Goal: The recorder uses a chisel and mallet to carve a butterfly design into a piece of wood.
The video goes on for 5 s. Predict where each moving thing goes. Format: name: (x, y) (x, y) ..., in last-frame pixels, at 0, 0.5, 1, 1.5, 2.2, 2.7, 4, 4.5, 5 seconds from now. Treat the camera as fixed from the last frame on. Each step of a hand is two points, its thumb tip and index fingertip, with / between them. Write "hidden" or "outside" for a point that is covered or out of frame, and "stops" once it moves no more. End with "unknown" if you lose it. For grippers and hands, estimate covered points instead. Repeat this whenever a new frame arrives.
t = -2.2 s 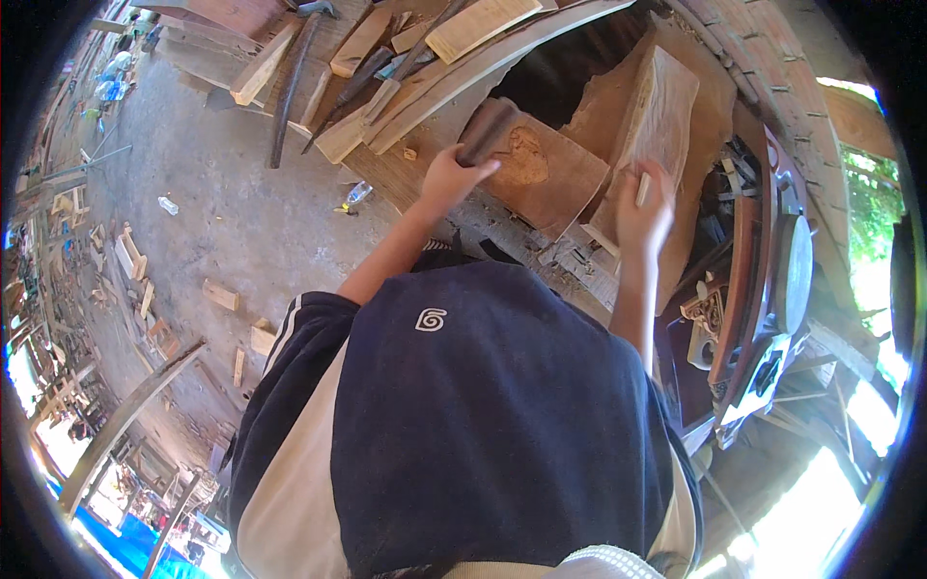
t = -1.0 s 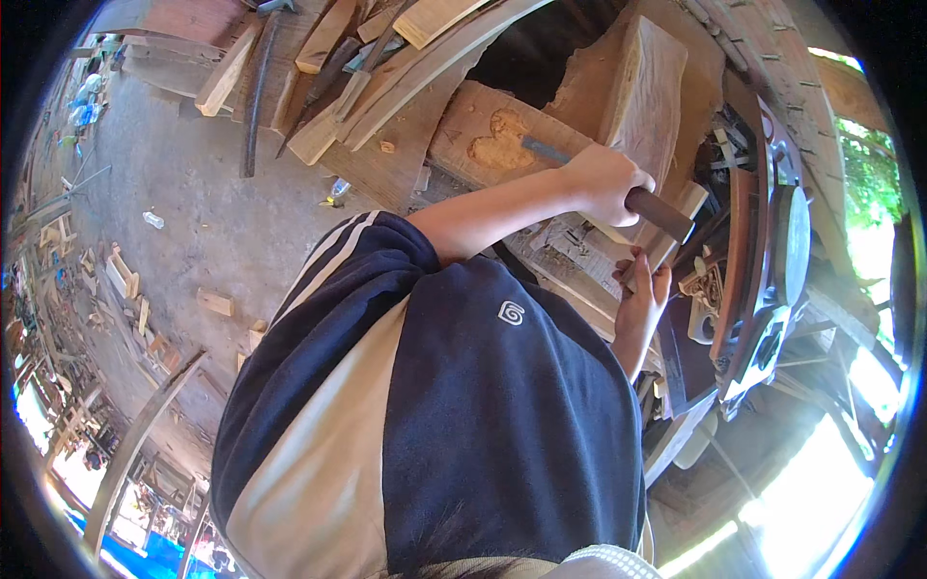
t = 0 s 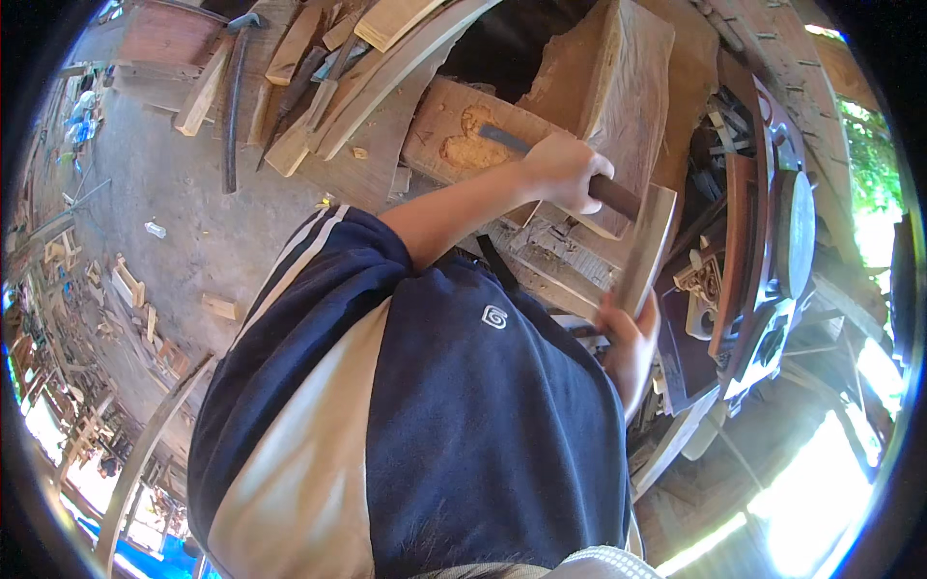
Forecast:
chisel with dark wooden handle: (601, 188) (592, 181) (596, 169) (599, 167) (455, 32) (597, 177) (598, 187) (589, 186) (589, 184)
pale wooden block mallet: (645, 253) (707, 277) (768, 320) (745, 293) (689, 256) (704, 272) (726, 344) (635, 251) (713, 278)
left hand: (594, 198)/(596, 185) (585, 193)/(594, 177) (591, 185)/(598, 167) (591, 182)/(597, 163) (486, 51)/(477, 51) (592, 194)/(593, 175) (590, 202)/(592, 185) (587, 200)/(589, 182) (582, 193)/(587, 175)
right hand: (616, 310)/(625, 287) (653, 322)/(669, 297) (703, 306)/(719, 286) (711, 300)/(715, 287) (660, 277)/(662, 263) (678, 285)/(701, 262) (711, 318)/(715, 306) (640, 274)/(647, 274) (681, 296)/(681, 291)

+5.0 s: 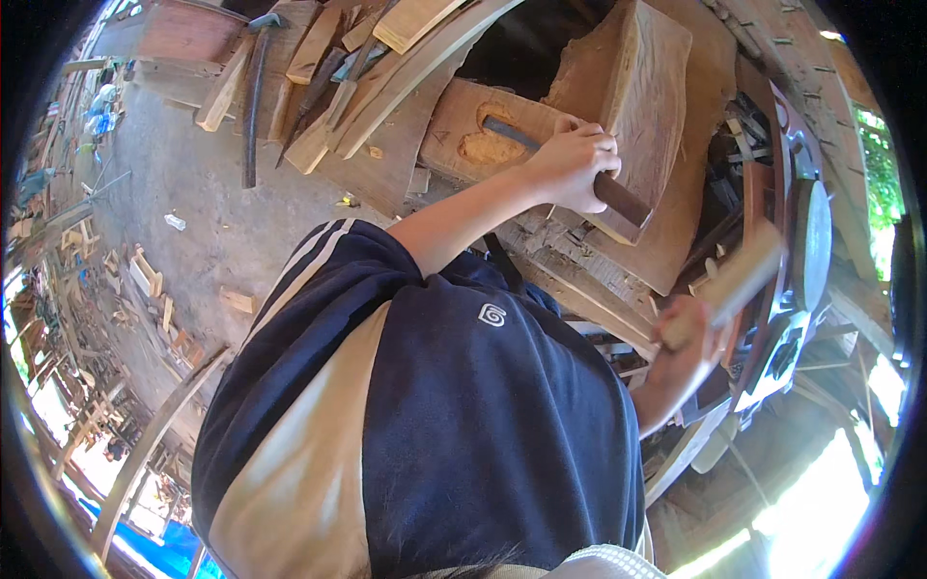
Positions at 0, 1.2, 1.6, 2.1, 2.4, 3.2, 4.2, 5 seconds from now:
chisel with dark wooden handle: (605, 188) (624, 155) (623, 156) (625, 146) (623, 149) (590, 120) (475, 102) (444, 103)
pale wooden block mallet: (727, 287) (813, 278) (784, 239) (804, 271) (821, 260) (769, 227) (617, 191) (656, 260)
left hand: (598, 198)/(603, 179) (615, 164)/(610, 146) (612, 164)/(610, 147) (617, 155)/(613, 137) (615, 156)/(612, 138) (597, 137)/(585, 109) (486, 117)/(464, 119) (479, 116)/(455, 118)
right hand: (694, 304)/(694, 299) (767, 270)/(767, 268) (726, 254)/(723, 252) (749, 250)/(747, 246) (763, 241)/(759, 239) (766, 242)/(750, 231) (608, 206)/(603, 209) (650, 269)/(643, 268)

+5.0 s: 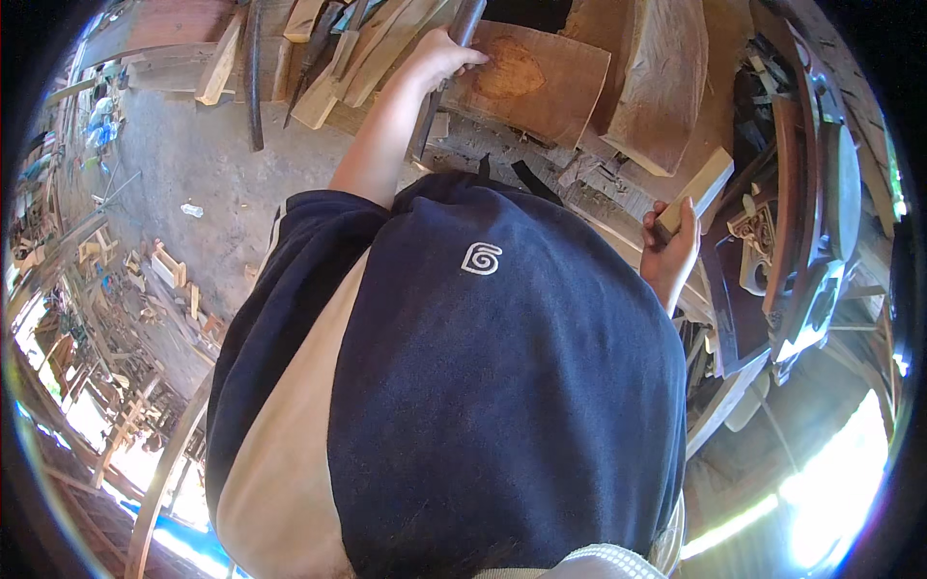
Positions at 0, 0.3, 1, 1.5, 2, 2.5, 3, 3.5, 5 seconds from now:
chisel with dark wooden handle: (455, 43) (631, 119) (684, 150) (680, 116) (674, 120) (671, 127) (657, 128) (680, 149) (645, 119)
pale wooden block mallet: (694, 194) (736, 211) (735, 206) (829, 305) (816, 230) (733, 178) (804, 272) (802, 256) (786, 218)
left hand: (493, 53)/(468, 58) (637, 138)/(638, 113) (674, 163)/(678, 144) (672, 130)/(669, 116) (661, 132)/(664, 117) (656, 138)/(658, 122) (643, 133)/(648, 121) (661, 158)/(665, 146) (634, 132)/(638, 119)
right hand: (689, 202)/(681, 203) (724, 221)/(716, 215) (746, 261)/(746, 255) (802, 269)/(799, 264) (757, 245)/(752, 237) (709, 202)/(704, 211) (784, 272)/(771, 249) (782, 277)/(777, 259) (770, 238)/(768, 230)

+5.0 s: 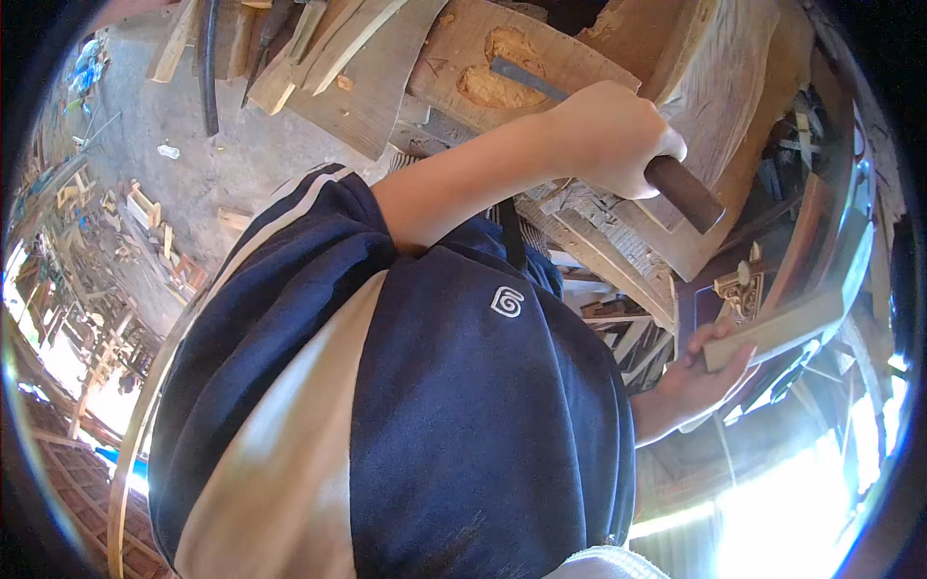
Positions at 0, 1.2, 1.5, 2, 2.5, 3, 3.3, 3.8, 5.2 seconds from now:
chisel with dark wooden handle: (662, 172) (468, 36) (517, 24) (608, 292) (599, 291) (592, 293) (599, 288) (619, 275) (632, 248)
pale wooden block mallet: (775, 330) (734, 295) (751, 335) (733, 343) (743, 424) (684, 500) (651, 533) (654, 430) (680, 469)
left hand: (643, 184)/(654, 169) (500, 67)/(471, 33) (550, 44)/(527, 60) (585, 299)/(620, 282) (586, 302)/(615, 278) (580, 300)/(609, 282) (586, 293)/(609, 277) (605, 283)/(624, 269) (620, 254)/(626, 240)
right hand: (750, 348)/(753, 328) (717, 320)/(714, 304) (734, 354)/(734, 327) (717, 368)/(719, 338) (706, 410)/(730, 378) (634, 462)/(699, 429) (618, 494)/(658, 481) (589, 330)/(618, 316) (644, 384)/(666, 360)

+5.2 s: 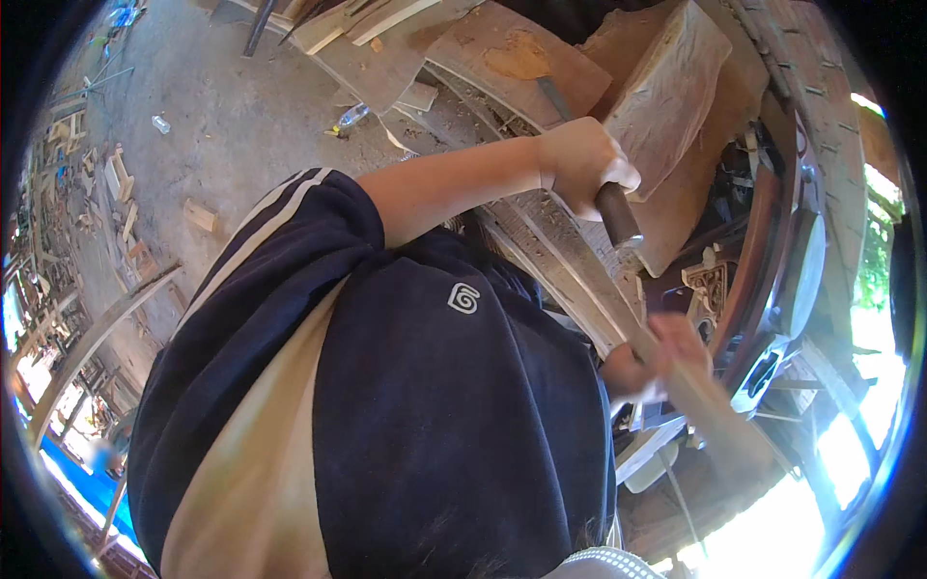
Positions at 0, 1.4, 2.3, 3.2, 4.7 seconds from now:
chisel with dark wooden handle: (611, 201) (534, 92) (489, 18) (454, 119) (611, 179)
pale wooden block mallet: (702, 402) (703, 136) outside (624, 123) (649, 133)
wooden board with butterfly carving: (521, 65) (521, 65) (585, 25) (527, 81) (517, 77)
left hand: (600, 208)/(607, 192) (551, 124)/(547, 96) (532, 35)/outside (492, 93)/(488, 111) (595, 177)/(621, 161)
right hand: (645, 305)/(660, 284) (650, 138)/(653, 133) outside (563, 125)/(589, 118) (601, 154)/(615, 155)

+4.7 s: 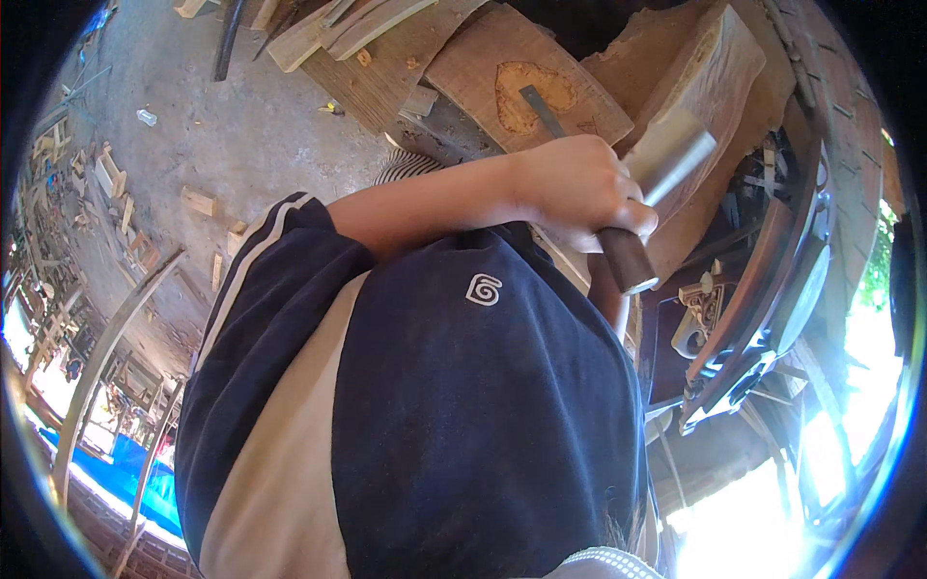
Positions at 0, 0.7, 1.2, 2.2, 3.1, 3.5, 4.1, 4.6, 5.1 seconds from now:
chisel with dark wooden handle: (618, 242) (650, 208) (637, 209) (662, 203) (649, 196) (662, 169) (700, 169) (716, 132) (722, 122)
pale wooden block mallet: (665, 162) (726, 376) (680, 332) (737, 394) (727, 311) (745, 321) (768, 312) (767, 212) (788, 165)
left hand: (603, 233)/(631, 227) (633, 208)/(652, 195) (618, 203)/(638, 192) (632, 197)/(652, 185) (624, 189)/(636, 173) (636, 167)/(641, 149) (675, 162)/(682, 154) (691, 128)/(686, 116) (690, 116)/(688, 107)
right hand: (612, 181)/(626, 179) (690, 345)/(705, 330) (655, 321)/(666, 313) (711, 370)/(718, 356) (656, 283)/(663, 278) (720, 307)/(708, 294) (760, 335)/(751, 315) (746, 212)/(735, 209) (779, 185)/(764, 190)

